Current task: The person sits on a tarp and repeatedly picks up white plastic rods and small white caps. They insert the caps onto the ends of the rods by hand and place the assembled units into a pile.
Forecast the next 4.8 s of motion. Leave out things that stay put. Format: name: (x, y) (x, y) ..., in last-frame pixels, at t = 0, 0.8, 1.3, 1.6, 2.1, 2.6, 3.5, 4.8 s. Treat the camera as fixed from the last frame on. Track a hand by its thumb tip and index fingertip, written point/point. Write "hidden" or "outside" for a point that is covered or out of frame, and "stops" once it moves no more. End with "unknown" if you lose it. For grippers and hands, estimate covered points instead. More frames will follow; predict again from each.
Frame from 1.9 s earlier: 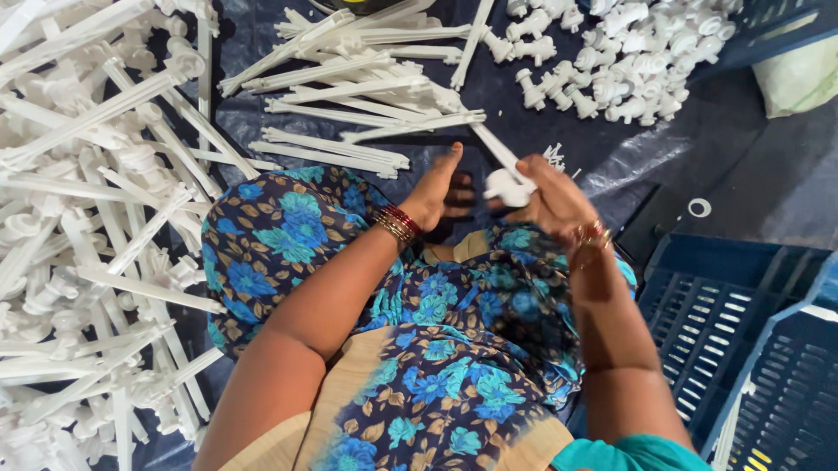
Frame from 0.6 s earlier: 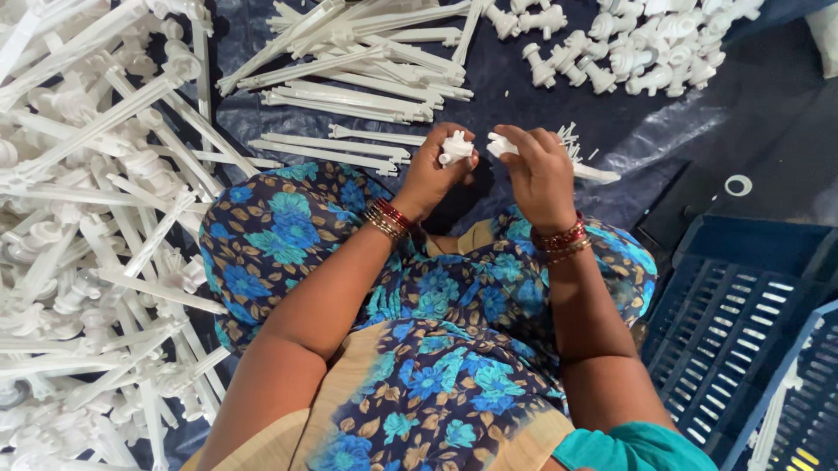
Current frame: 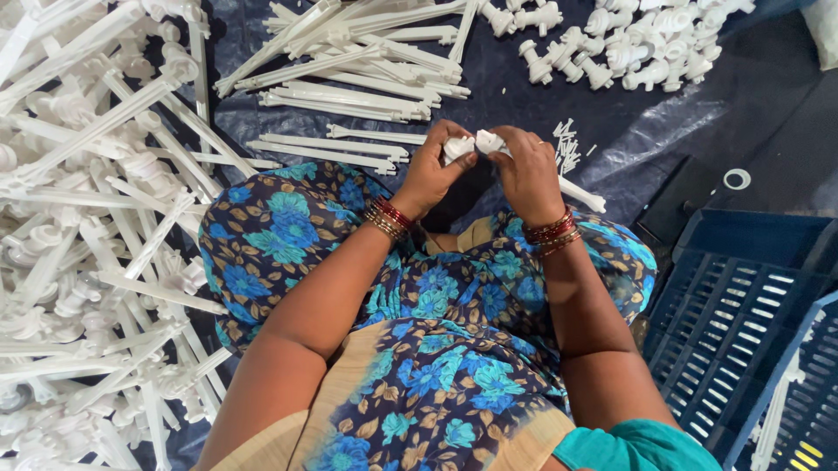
white plastic rod: (543, 174) (549, 159) (540, 163) (539, 162) (544, 154) (547, 154) (529, 99) (540, 84)
white plastic cap: (458, 149) (465, 156) (464, 152) (465, 152) (464, 152) (464, 156) (441, 149) (442, 158)
tiny white plastic pin: hidden hidden hidden hidden hidden hidden (557, 131) (450, 145)
left hand: (477, 158)/(468, 141) (477, 162)/(475, 146) (477, 156)/(473, 141) (477, 158)/(472, 143) (476, 160)/(469, 144) (478, 160)/(473, 145) (433, 130)/(435, 137) (435, 135)/(436, 142)
right hand: (494, 153)/(494, 126) (491, 157)/(484, 140) (489, 155)/(482, 138) (490, 155)/(483, 139) (490, 155)/(481, 141) (488, 156)/(482, 141) (555, 137)/(561, 126) (449, 149)/(455, 142)

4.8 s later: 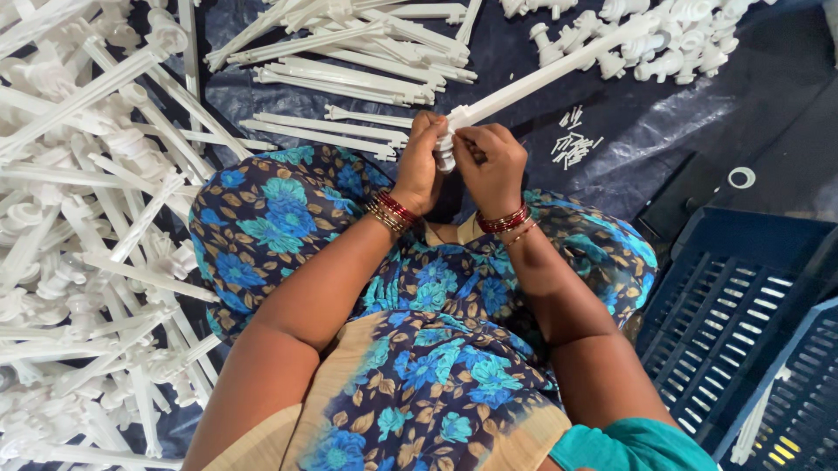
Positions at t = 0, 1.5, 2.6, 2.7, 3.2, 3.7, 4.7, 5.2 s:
white plastic rod: (553, 72) (536, 179) (544, 165) (547, 166) (548, 91) hidden hidden hidden
white plastic cap: (446, 147) (466, 137) (468, 134) (469, 135) (490, 9) hidden hidden hidden
white plastic rod: hidden hidden hidden hidden hidden hidden (556, 59) (575, 45)
white plastic cap: (545, 43) (545, 43) (545, 43) (545, 43) (545, 43) (545, 43) (504, 160) (467, 137)
left hand: (439, 122)/(440, 130) (490, 144)/(472, 129) (488, 132)/(467, 128) (489, 134)/(468, 129) (451, 93)/(442, 99) (415, 111)/(414, 113) (512, 164)/(510, 119) (468, 114)/(468, 122)
right hand: (455, 138)/(462, 131) (479, 156)/(480, 128) (482, 142)/(492, 133) (483, 140)/(493, 132) (511, 68)/(526, 49) (420, 111)/(419, 95) (516, 120)/(496, 124) (575, 112)/(580, 88)

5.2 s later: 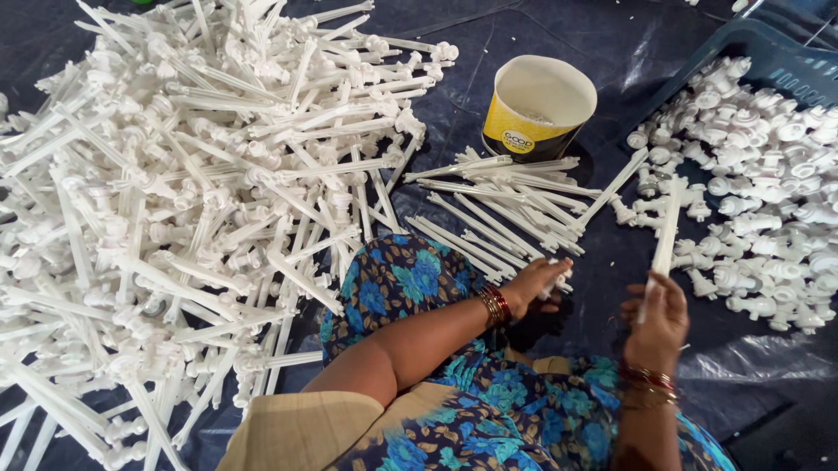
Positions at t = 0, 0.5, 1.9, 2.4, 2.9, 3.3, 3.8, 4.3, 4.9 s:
white plastic rod: (665, 242) (705, 307) (628, 334) (627, 334) (635, 332) (640, 330) (645, 334) (624, 278) (631, 285)
white plastic cap: (557, 281) (559, 282) (581, 287) (582, 284) (582, 283) (582, 286) (573, 291) (547, 278) (544, 284)
left hand: (565, 264)/(560, 274) (568, 275)/(572, 273) (584, 298)/(590, 286) (585, 295)/(592, 285) (583, 296)/(591, 282) (575, 299)/(585, 284) (574, 291)/(569, 292) (536, 265)/(539, 269) (540, 271)/(544, 275)
right hand: (655, 287)/(663, 275) (665, 318)/(695, 313) (588, 303)/(594, 289) (591, 304)/(596, 287) (594, 302)/(599, 286) (594, 301)/(596, 287) (592, 309)/(597, 289) (639, 342)/(646, 346) (588, 302)/(592, 299)

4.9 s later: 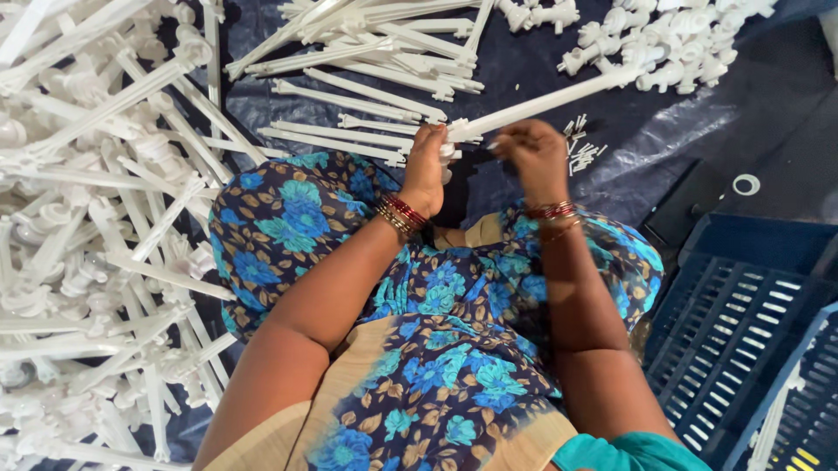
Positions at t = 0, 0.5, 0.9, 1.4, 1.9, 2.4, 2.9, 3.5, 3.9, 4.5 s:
white plastic rod: (543, 102) (547, 100) (545, 109) (543, 101) (529, 176) (527, 183) (534, 112) hidden hidden hidden
white plastic cap: (448, 149) (451, 147) (457, 138) (462, 139) (467, 145) (470, 149) (453, 79) hidden hidden hidden
white plastic rod: (479, 26) (479, 26) (479, 26) (479, 26) (479, 26) (479, 26) (479, 26) outside outside (643, 99)
tiny white plastic pin: (494, 145) (459, 142) hidden hidden hidden hidden hidden hidden hidden hidden
left hand: (441, 129)/(447, 130) (445, 128)/(452, 135) (448, 132)/(457, 135) (460, 146)/(467, 128) (466, 129)/(461, 137) (494, 152)/(468, 137) (384, 97)/(383, 107) (424, 118)/(422, 119) (439, 119)/(438, 120) (459, 119)/(461, 118)
right hand: (503, 143)/(506, 137) (459, 149)/(466, 144) (469, 147)/(470, 152) (473, 143)/(478, 150) (463, 159)/(473, 136) (468, 149)/(478, 148) (530, 119)/(541, 110) (492, 6)/outside (516, 48)/(531, 39) (537, 123)/(550, 101)

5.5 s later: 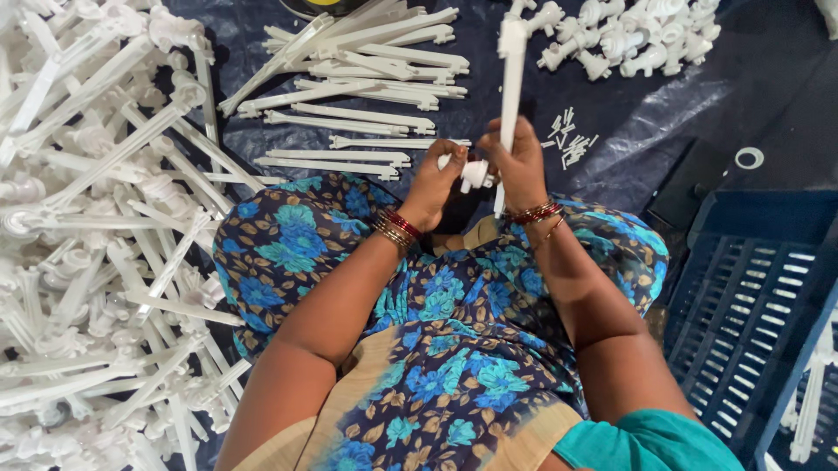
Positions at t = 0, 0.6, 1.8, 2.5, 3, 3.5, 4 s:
white plastic rod: (508, 111) (548, 105) (473, 135) (535, 70) (527, 76) (514, 83) (522, 74)
white plastic cap: (467, 171) (483, 143) (471, 124) (466, 105) (467, 93) stops
left hand: (464, 152)/(461, 157) (478, 170)/(475, 138) (448, 108)/(480, 133) (477, 94)/(460, 80) (472, 84)/(476, 82) (476, 76)/(481, 76) (475, 76)/(479, 69)
right hand: (486, 142)/(493, 128) (536, 128)/(548, 99) (454, 142)/(452, 132) (529, 79)/(539, 55) (525, 84)/(529, 69) (521, 84)/(528, 86) (524, 83)/(530, 68)

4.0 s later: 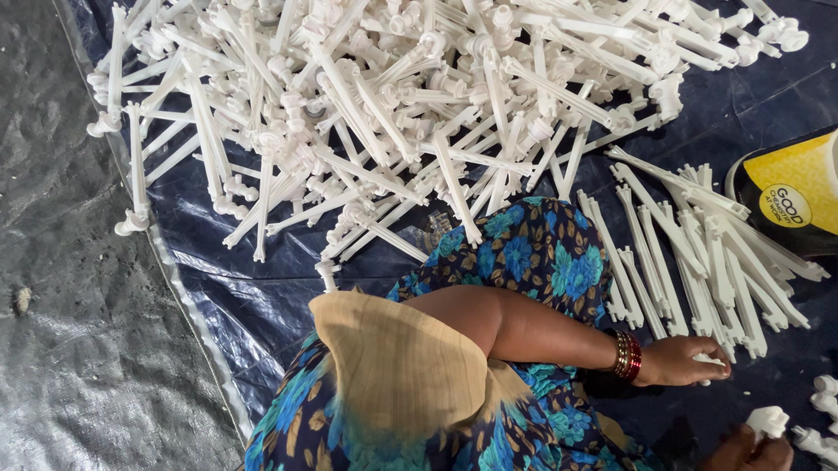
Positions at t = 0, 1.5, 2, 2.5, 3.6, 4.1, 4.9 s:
white plastic rod: (765, 427) (736, 412) (733, 410) (729, 408) (693, 410) (717, 454) (722, 467)
white plastic cap: (707, 364) (702, 364) (702, 364) (699, 362) (669, 365) (694, 383) (694, 390)
left hand: (728, 373)/(728, 371) (721, 376)/(719, 375) (723, 378)/(720, 376) (720, 375)/(717, 374) (679, 383)/(684, 378) (700, 400)/(712, 395) (695, 404)/(708, 400)
right hand: (746, 426)/(764, 429) (725, 413)/(746, 418) (721, 411)/(739, 418) (718, 411)/(735, 414) (685, 405)/(694, 402) (700, 408)/(719, 403) (697, 415)/(713, 408)

